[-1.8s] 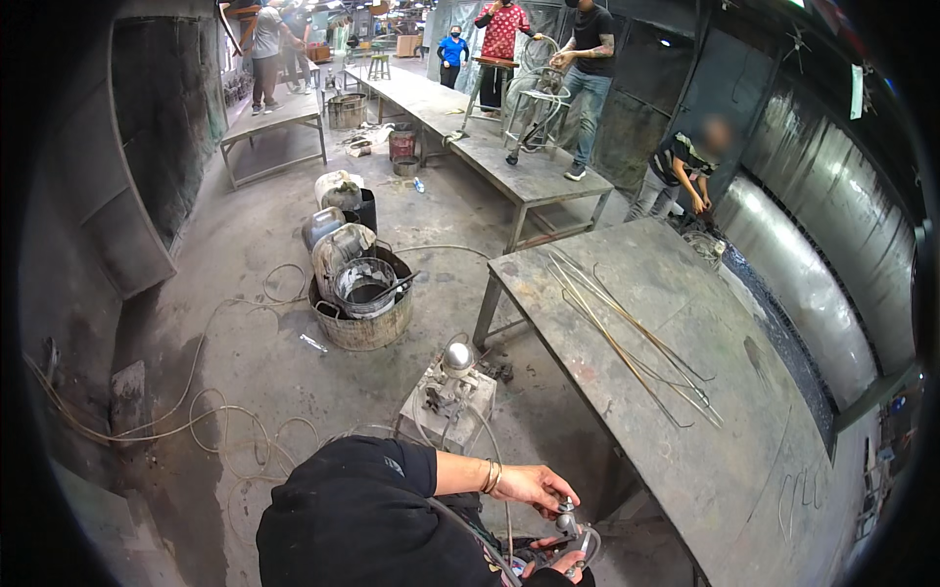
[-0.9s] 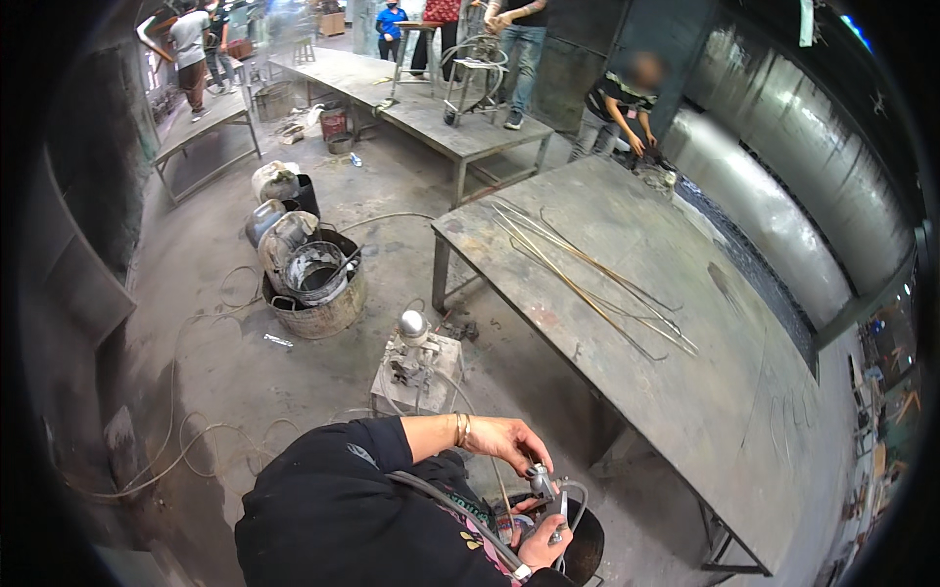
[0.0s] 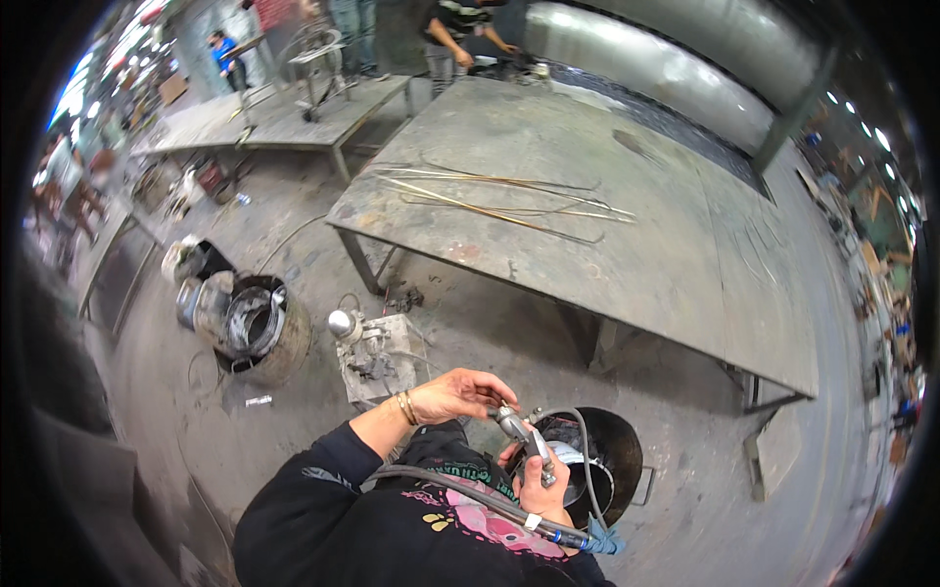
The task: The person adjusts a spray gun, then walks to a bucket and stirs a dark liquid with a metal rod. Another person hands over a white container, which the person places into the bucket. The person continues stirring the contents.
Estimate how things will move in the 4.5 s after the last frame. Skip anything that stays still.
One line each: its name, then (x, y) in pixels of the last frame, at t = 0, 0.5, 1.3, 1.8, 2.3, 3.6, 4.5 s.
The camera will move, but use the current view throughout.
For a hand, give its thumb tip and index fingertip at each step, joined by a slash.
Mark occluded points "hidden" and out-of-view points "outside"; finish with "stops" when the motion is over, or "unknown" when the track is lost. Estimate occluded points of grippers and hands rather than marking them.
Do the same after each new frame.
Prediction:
silver metal spray gun: (526, 437) (477, 438) (451, 429) (435, 408) (447, 407) (352, 366) (361, 333)
left hand: (491, 416)/(513, 398) (445, 409)/(464, 392) (439, 381)/(455, 381) (414, 377)/(438, 366) (430, 369)/(454, 373) (314, 352)/(339, 310) (318, 323)/(342, 291)
right hand: (529, 455)/(521, 426) (484, 459)/(493, 424) (444, 444)/(474, 409) (411, 420)/(448, 388) (425, 421)/(453, 390) (355, 389)/(363, 347) (365, 353)/(373, 316)

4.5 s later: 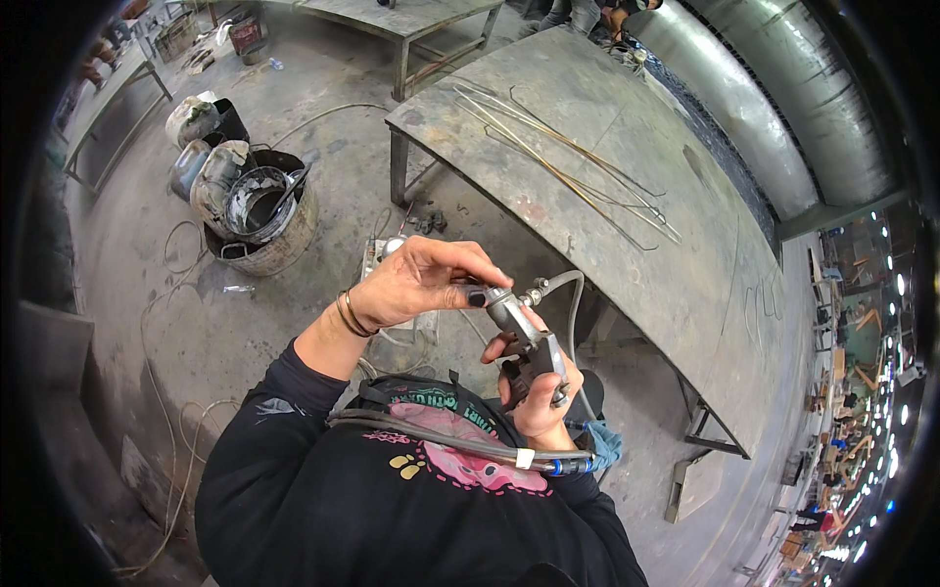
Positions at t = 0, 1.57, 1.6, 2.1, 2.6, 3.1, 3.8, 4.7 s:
silver metal spray gun: (529, 340) (524, 347) (524, 346) (536, 342) (546, 346) (543, 338) (575, 355) (568, 343)
left hand: (474, 313)/(505, 274) (499, 305)/(514, 292) (503, 305)/(513, 293) (507, 297)/(522, 297) (516, 288)/(541, 292) (509, 282)/(533, 293) (536, 301)/(571, 300) (529, 307)/(561, 302)
right hand: (554, 380)/(519, 306) (537, 377)/(523, 320) (537, 380)/(525, 319) (515, 370)/(536, 319) (527, 379)/(554, 318) (532, 362)/(550, 310) (597, 389)/(569, 328) (595, 381)/(540, 334)

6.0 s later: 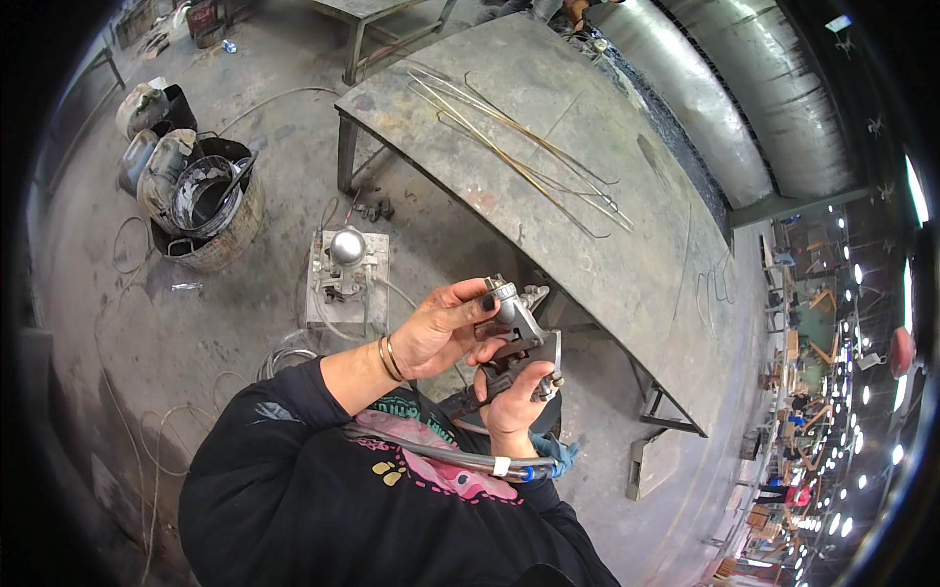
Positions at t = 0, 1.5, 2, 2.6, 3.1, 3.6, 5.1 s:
silver metal spray gun: (523, 333) (486, 358) (717, 401) (744, 463) (742, 459) (742, 453) (789, 445)
left hand: (487, 299)/(513, 295) (495, 404)/(530, 397) (668, 449)/(696, 472) (692, 503)/(703, 517) (685, 503)/(702, 513) (688, 494)/(704, 511) (357, 225)/(346, 225)
right hand: (557, 368)/(498, 332) (462, 391)/(463, 370) (657, 408)/(693, 413) (708, 465)/(728, 477) (703, 468)/(722, 472) (702, 457)/(726, 463) (797, 441)/(767, 439)

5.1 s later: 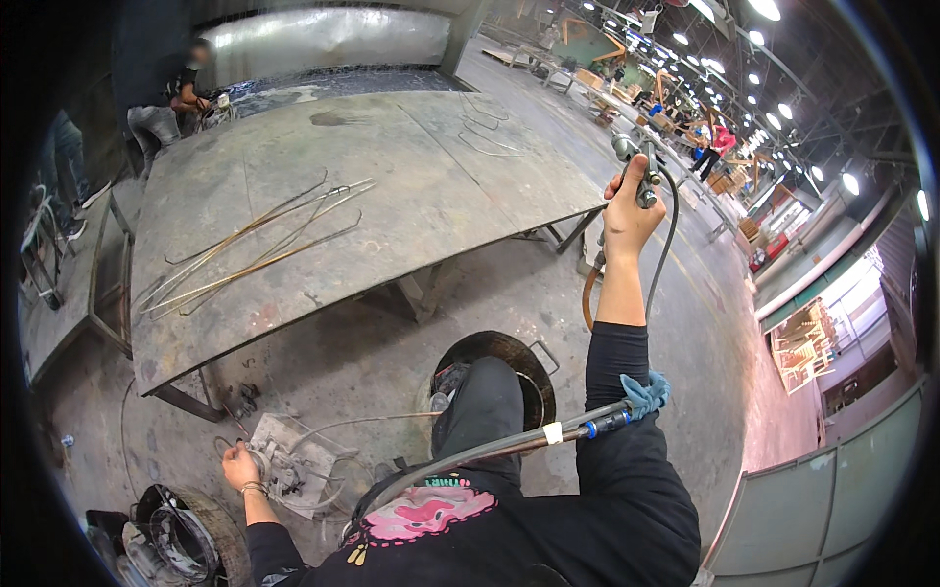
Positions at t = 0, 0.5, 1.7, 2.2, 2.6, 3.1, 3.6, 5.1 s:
silver metal spray gun: (637, 164) (636, 174) (599, 290) (397, 367) (365, 361) (336, 364) (333, 371) (352, 389)
left hand: (239, 442)/(237, 449) (237, 445)/(236, 450) (242, 451)/(239, 447) (450, 436)/(447, 425) (431, 422)/(426, 412) (403, 415)/(388, 403) (407, 423)/(390, 420) (423, 437)/(409, 438)
right hand: (639, 154)/(616, 183) (640, 184)/(614, 198) (604, 383)/(605, 282) (396, 369)/(377, 369) (372, 377)/(368, 344) (336, 384)/(325, 347) (336, 386)/(336, 358) (351, 407)/(352, 367)

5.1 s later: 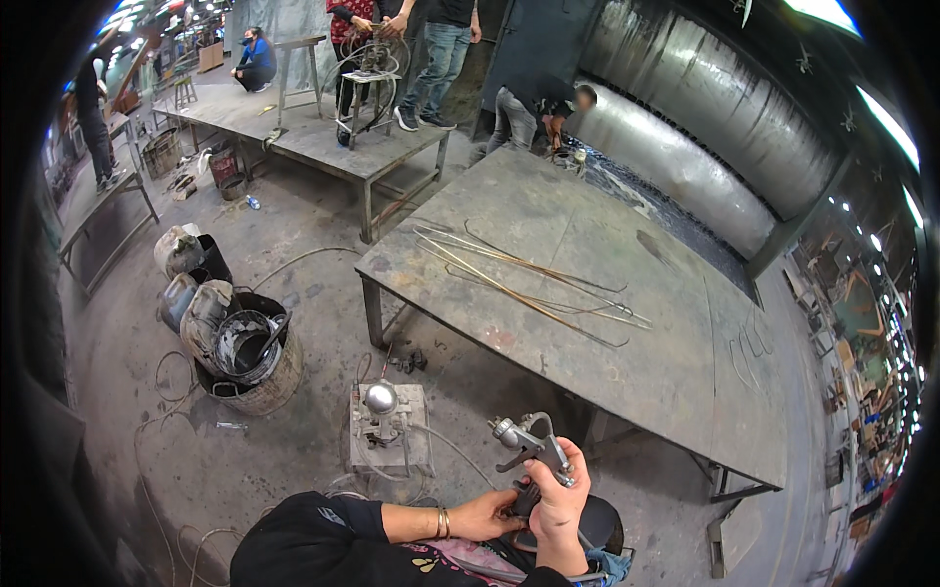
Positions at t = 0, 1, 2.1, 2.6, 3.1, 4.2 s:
silver metal spray gun: (535, 451) (533, 452) (536, 452) (534, 446) (549, 446) (806, 494)
left hand: (530, 525)/(518, 515) (523, 524)/(519, 514) (524, 526)/(513, 516) (518, 526)/(518, 517) (514, 519)/(520, 500) (385, 370)/(373, 372)
right hand: (528, 460)/(556, 439) (526, 462)/(550, 436) (534, 461)/(558, 451) (529, 456)/(555, 447) (538, 464)/(551, 423) (811, 491)/(790, 495)

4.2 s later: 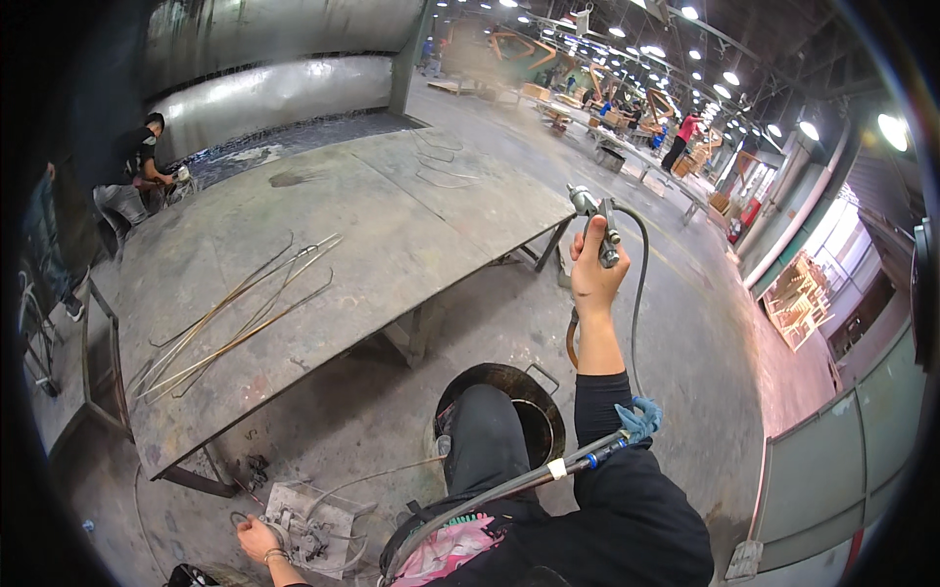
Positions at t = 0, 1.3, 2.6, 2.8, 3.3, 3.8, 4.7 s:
silver metal spray gun: (596, 220) (574, 225) (558, 263) (514, 317) (455, 407) (434, 432) (423, 440)
left hand: (247, 515)/(248, 525) (249, 516)/(251, 527) (320, 474)/(310, 459) (450, 430)/(459, 396) (483, 447)/(497, 425) (458, 465)/(477, 438) (461, 471)/(465, 447)
right hand: (598, 215)/(581, 234) (573, 221)/(559, 230) (553, 259)/(549, 251) (505, 323)/(504, 312) (460, 450)/(451, 426) (447, 466)/(429, 439) (444, 468)/(432, 456)

